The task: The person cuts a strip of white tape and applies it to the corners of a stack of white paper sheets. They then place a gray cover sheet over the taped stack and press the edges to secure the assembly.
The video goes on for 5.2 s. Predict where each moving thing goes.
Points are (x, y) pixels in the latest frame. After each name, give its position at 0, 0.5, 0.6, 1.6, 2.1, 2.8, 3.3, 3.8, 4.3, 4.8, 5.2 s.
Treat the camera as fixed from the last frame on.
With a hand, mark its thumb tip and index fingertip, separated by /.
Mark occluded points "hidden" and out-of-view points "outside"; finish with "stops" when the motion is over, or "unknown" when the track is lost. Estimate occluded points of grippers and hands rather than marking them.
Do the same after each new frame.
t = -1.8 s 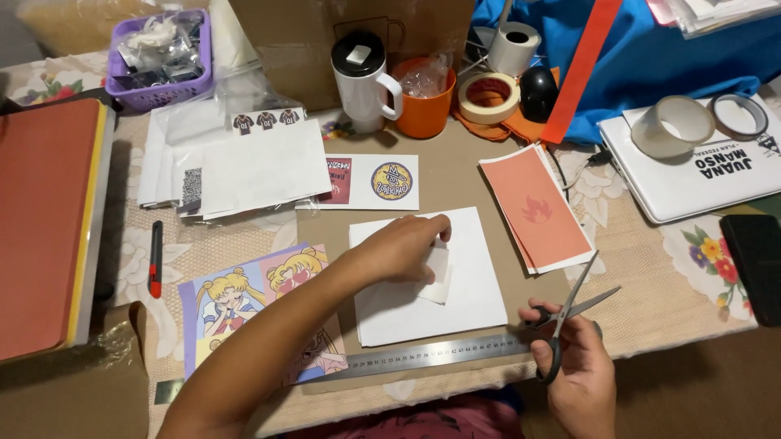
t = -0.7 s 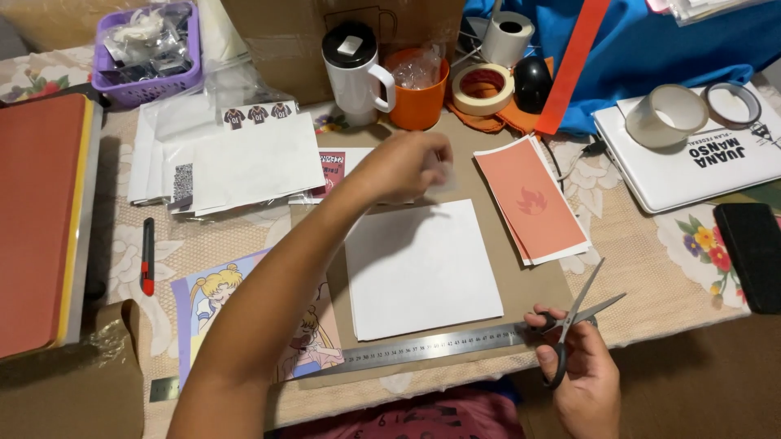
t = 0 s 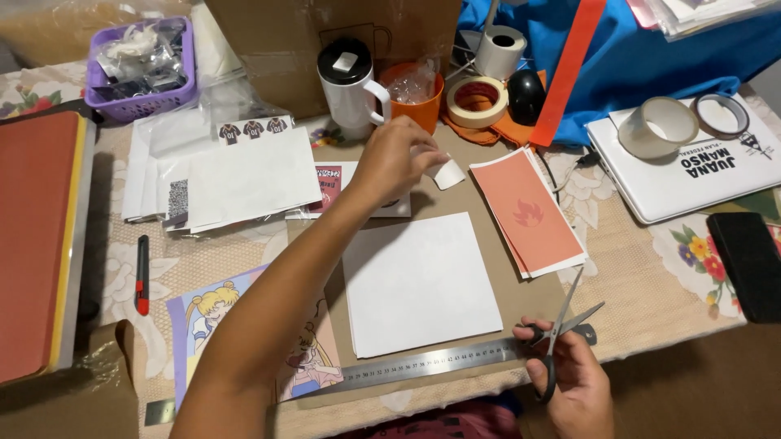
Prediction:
black-handled scissors: (555, 332) (471, 280) (462, 282) (385, 333) (393, 337) (400, 332) stops
white tape piece / bunch of tape strips: hidden (401, 303) (398, 307) (344, 288) (351, 300) (355, 301) (357, 285) (366, 291) (368, 292) (370, 292) (367, 286)
left hand: (449, 157)/(439, 154) (388, 313)/(408, 308) (380, 318)/(401, 312) (348, 296)/(346, 285) (362, 309)/(359, 297) (371, 306)/(369, 296) (367, 292)/(365, 285) (373, 296)/(382, 292) (375, 297)/(371, 313) (370, 291)/(358, 316) (359, 278)/(351, 310)
right hand: (532, 363)/(538, 326) (432, 315)/(447, 282) (421, 313)/(439, 284) (367, 379)/(375, 343) (375, 379)/(379, 349) (383, 372)/(392, 348) (384, 371)/(387, 343) (387, 370)/(390, 344) (385, 374)/(387, 352) (384, 368)/(394, 349) (382, 377)/(389, 353)

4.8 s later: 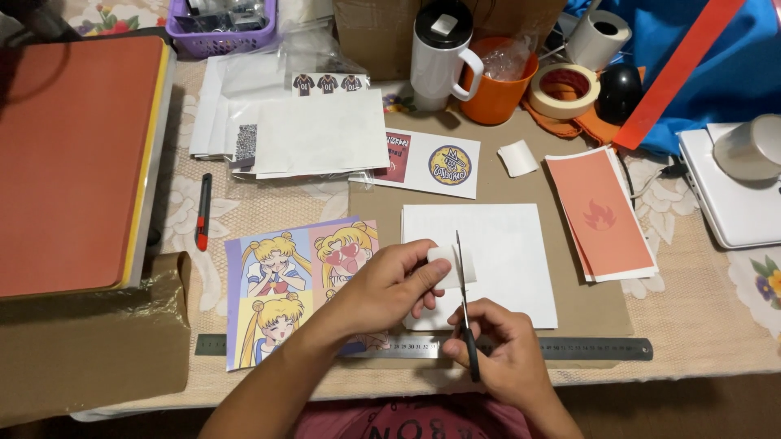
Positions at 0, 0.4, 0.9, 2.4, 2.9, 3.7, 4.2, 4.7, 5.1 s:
black-handled scissors: (465, 307) (466, 311) (463, 312) (462, 307) (464, 306) (624, 307) (735, 316) (745, 302) (741, 300)
white tape piece / bunch of tape strips: (447, 266) (446, 259) (446, 272) (456, 273) (458, 274) (476, 289) (463, 266) (448, 243) (389, 201)
left hand: (448, 265)/(431, 288) (440, 250)/(425, 280) (451, 264)/(417, 287) (461, 261)/(439, 288) (462, 260)/(438, 287) (476, 271)/(468, 262) (463, 288)/(463, 294) (442, 243)/(445, 241) (379, 190)/(383, 194)
right hand: (444, 344)/(454, 327) (448, 351)/(449, 329) (444, 355)/(447, 333) (447, 348)/(446, 332) (438, 347)/(451, 336) (597, 324)/(592, 314) (695, 313)/(720, 309) (709, 316)/(763, 338) (723, 332)/(737, 316)

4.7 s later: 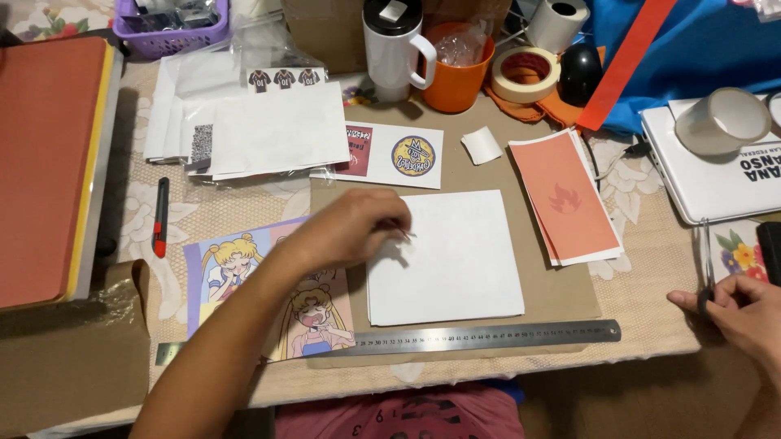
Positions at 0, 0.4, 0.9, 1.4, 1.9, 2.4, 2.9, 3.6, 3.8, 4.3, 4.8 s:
white tape piece / bunch of tape strips: (398, 234) (344, 195) (338, 197) (331, 193) stops
stack of white paper sheets: (443, 256) (443, 256) (443, 256) (440, 255) (441, 251) (443, 248) (449, 222) (453, 262) (452, 268) (442, 262) (440, 260)
left hand: (400, 234)/(403, 233) (337, 184)/(341, 188) (308, 197)/(339, 186) (369, 249)/(361, 238) (395, 246)/(378, 204) (387, 237)/(367, 185) (387, 228)/(384, 197) (388, 241)/(384, 212) (385, 255)/(378, 206) (373, 238)/(374, 208) (374, 237)/(374, 203)
right hand: (676, 294)/(727, 313) (693, 309)/(706, 292) (509, 298)/(530, 259) (491, 291)/(517, 255) (508, 273)/(516, 243) (505, 235)/(499, 215) (517, 236)/(530, 214) (503, 255)/(508, 224) (500, 263)/(507, 243) (505, 247)/(510, 231) (503, 245)/(507, 229)

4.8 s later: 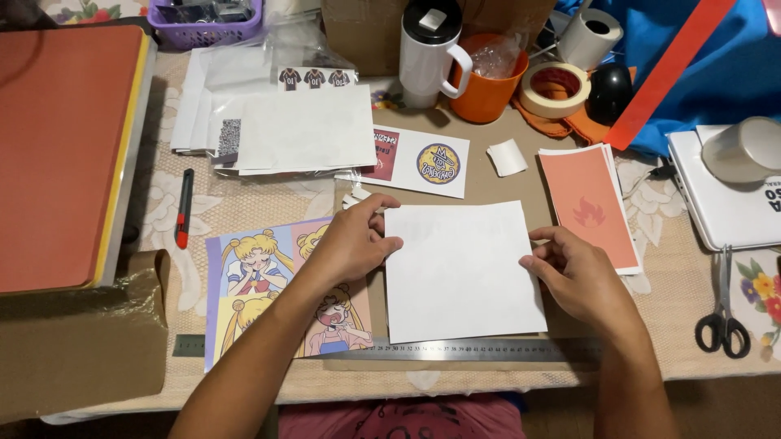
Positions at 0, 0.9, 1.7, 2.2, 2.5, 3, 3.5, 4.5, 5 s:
white tape piece / bunch of tape strips: (355, 198) (355, 198) (355, 198) (355, 198) (355, 198) (355, 198) (355, 198) (379, 193) (359, 201)
stack of white paper sheets: (463, 271) (462, 276) (460, 282) stops
single narrow white tape strip: hidden hidden hidden hidden hidden hidden hidden (383, 181) (352, 176)
left hand: (398, 244)/(399, 209) (395, 250)/(396, 213) (394, 237)/(394, 222) (393, 234)/(399, 220) (389, 238)/(393, 216) (363, 203)/(367, 208) (362, 187)/(382, 185) (373, 188)/(374, 173) (357, 184)/(351, 173)
right hand: (526, 260)/(530, 244) (496, 255)/(496, 221) (445, 240)/(434, 215) (448, 238)/(440, 218) (449, 239)/(442, 220) (450, 240)/(445, 233) (449, 239)/(442, 232) (446, 236)/(438, 228) (447, 236)/(437, 224)

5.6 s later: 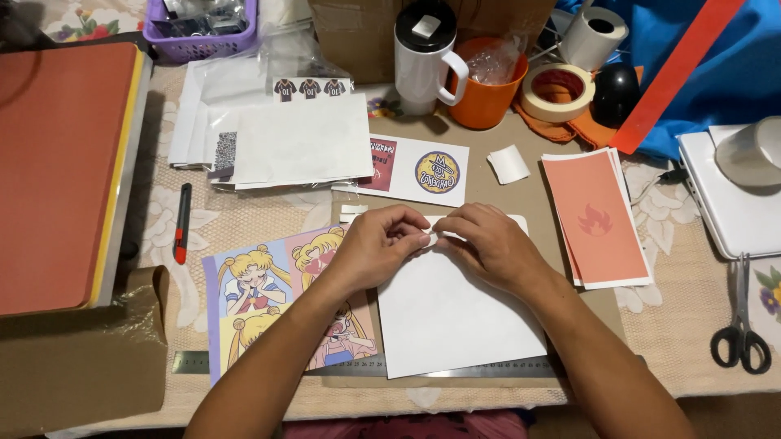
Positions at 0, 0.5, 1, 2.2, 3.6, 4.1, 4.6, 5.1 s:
right hand: (437, 240)/(429, 223) (442, 241)/(438, 231) stops

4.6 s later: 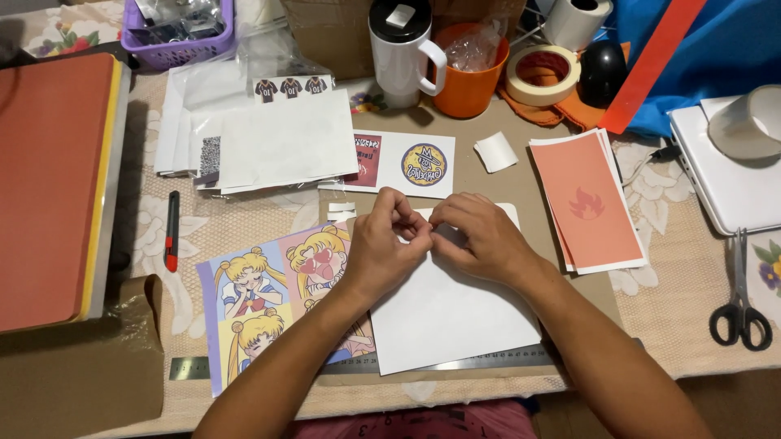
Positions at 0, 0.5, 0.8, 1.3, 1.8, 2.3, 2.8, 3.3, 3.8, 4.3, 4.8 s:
single narrow white tape strip: (431, 229) (429, 226) (420, 220) (429, 224) (428, 221) (428, 219) (428, 217) (428, 218) (399, 203) (373, 206) (414, 211)
left hand: (423, 230)/(409, 217) (424, 229)/(421, 223) (396, 214)/(382, 202) (492, 127)/(486, 111) (550, 8)/outside (524, 129)/(527, 137) (420, 224)/(422, 208) (425, 231)/(427, 211) (392, 199)/(398, 175) (372, 211)/(359, 178) (411, 218)/(412, 184)
right hand: (426, 234)/(427, 227) (434, 225)/(427, 225) (437, 221)/(428, 223) (435, 227)/(432, 223) (444, 227)/(436, 224) (439, 225)/(434, 224) (435, 223)/(424, 217) (438, 220)/(425, 215) (438, 239)/(426, 212) stops

